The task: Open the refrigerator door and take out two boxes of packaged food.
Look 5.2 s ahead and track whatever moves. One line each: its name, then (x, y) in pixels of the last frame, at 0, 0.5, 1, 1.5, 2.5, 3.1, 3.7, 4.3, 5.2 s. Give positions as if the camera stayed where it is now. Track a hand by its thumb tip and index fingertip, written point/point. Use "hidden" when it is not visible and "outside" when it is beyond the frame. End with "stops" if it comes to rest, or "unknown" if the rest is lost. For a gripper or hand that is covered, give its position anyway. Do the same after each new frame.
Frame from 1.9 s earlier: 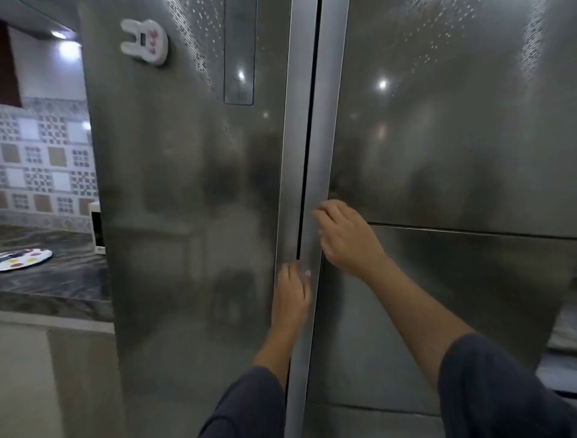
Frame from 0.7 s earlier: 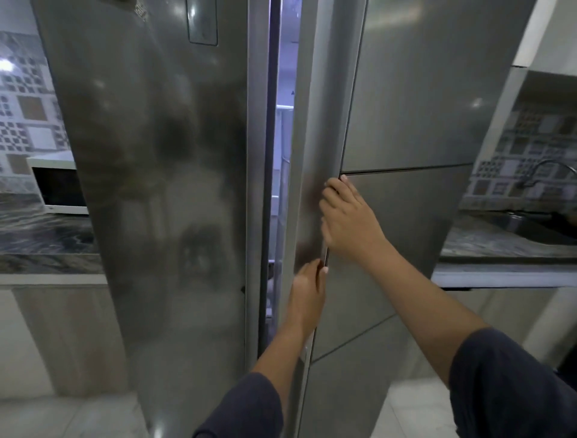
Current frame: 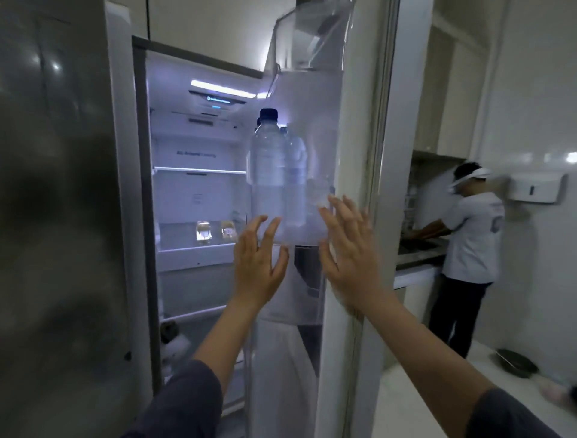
stainless steel refrigerator door with bottle racks: (320, 307) (366, 267) (374, 247) (370, 252) (368, 243) (333, 247) stops
left hand: (284, 243)/(276, 217) (354, 226)/(349, 194) (365, 214)/(366, 189) (369, 217)/(372, 194) (359, 226)/(370, 207) (251, 214)/(251, 204) (201, 227)/(189, 225) (212, 233)/(205, 231) (219, 235)/(210, 230)
right hand: (324, 237)/(323, 204) (390, 225)/(407, 194) (431, 219)/(447, 190) (395, 209)/(411, 191) (384, 214)/(395, 201) (270, 207)/(268, 196) (226, 227)/(235, 219) (221, 234)/(229, 228) (236, 246)/(242, 239)

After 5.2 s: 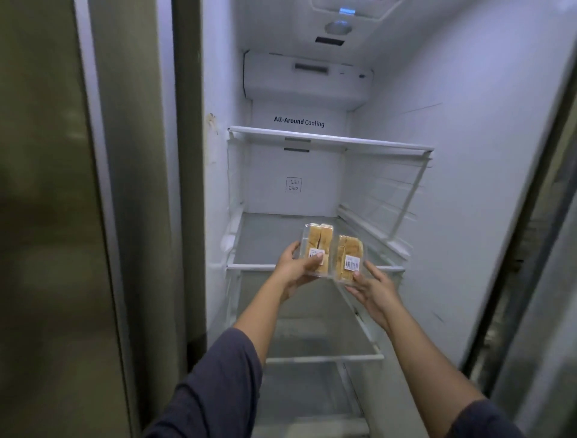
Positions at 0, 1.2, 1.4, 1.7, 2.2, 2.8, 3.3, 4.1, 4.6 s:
clear plastic sandwich pack: (316, 249) hidden hidden hidden hidden outside outside outside outside
clear plastic sandwich pack: (349, 258) outside hidden hidden outside outside outside (10, 188) outside

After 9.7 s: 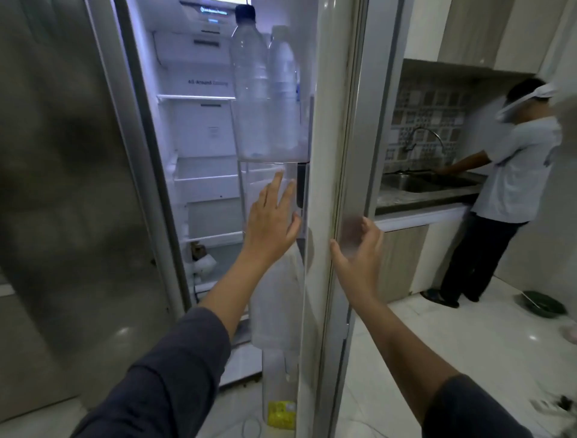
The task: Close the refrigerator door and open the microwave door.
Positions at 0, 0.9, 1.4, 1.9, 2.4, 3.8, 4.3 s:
stainless steel refrigerator door with bottle racks: (311, 248) (268, 202) (259, 185) (254, 178) (258, 176) hidden hidden
left hand: (295, 213)/(289, 182) (227, 94)/(214, 55) (194, 90)/(176, 54) (178, 103)/(167, 71) (183, 113)/(166, 83) outside outside
right hand: (332, 240)/(359, 217) (247, 130)/(250, 108) (219, 111)/(224, 87) (201, 122)/(205, 88) (197, 124)/(200, 91) outside outside

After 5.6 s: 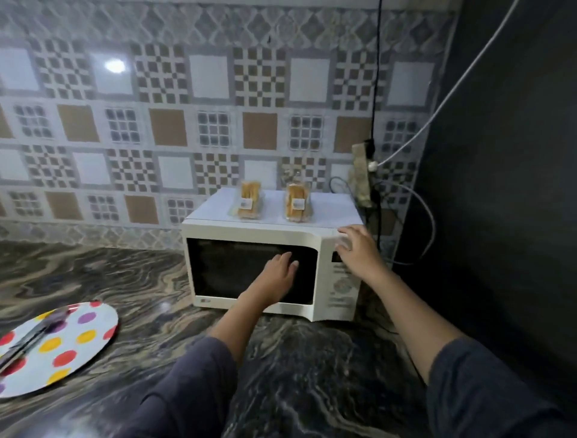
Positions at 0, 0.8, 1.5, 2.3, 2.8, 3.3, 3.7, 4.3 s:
white microwave door with dark window: (252, 270) (250, 270) (250, 270) (249, 287) (232, 301) (180, 320) (158, 315) (164, 316)
left hand: (297, 262)/(289, 253) (320, 273)/(319, 286) (319, 273)/(319, 285) (307, 308)/(305, 323) (255, 371)/(251, 369) (95, 417)/(120, 398) (21, 401)/(56, 383) (21, 401)/(58, 386)
right hand: (338, 244)/(338, 230) (348, 243)/(345, 230) (348, 241)/(346, 227) (342, 241)/(346, 231) (239, 286)/(229, 278) (67, 351)/(84, 318) outside/(21, 304) outside/(27, 302)

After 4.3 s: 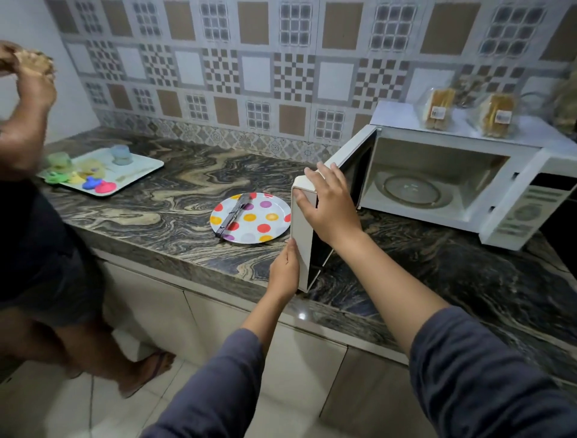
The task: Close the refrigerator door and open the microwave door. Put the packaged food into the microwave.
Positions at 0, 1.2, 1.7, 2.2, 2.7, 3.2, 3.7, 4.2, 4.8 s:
clear plastic sandwich pack: (438, 107) (438, 107) (438, 107) (441, 109) (454, 112) (481, 171) (445, 272) (446, 277) (448, 281)
clear plastic sandwich pack: (499, 115) (499, 115) (499, 115) (499, 111) (519, 118) (559, 182) (515, 284) (506, 289) (518, 296)
white microwave door with dark window: (332, 212) (300, 201) stops
left hand: (292, 238)/(298, 238) (492, 190)/(478, 193) (461, 89)/(440, 82) (460, 116)/(418, 98) (470, 123)/(437, 107) (503, 185)/(460, 164) (466, 294)/(428, 262) (480, 294)/(427, 269) (436, 317)/(423, 296)
right hand: (298, 188)/(307, 167) outside (534, 113)/(540, 102) (474, 121)/(516, 111) (495, 130)/(527, 127) (532, 192)/(573, 182) (496, 296)/(531, 290) (489, 304)/(524, 299) (452, 315)/(443, 308)

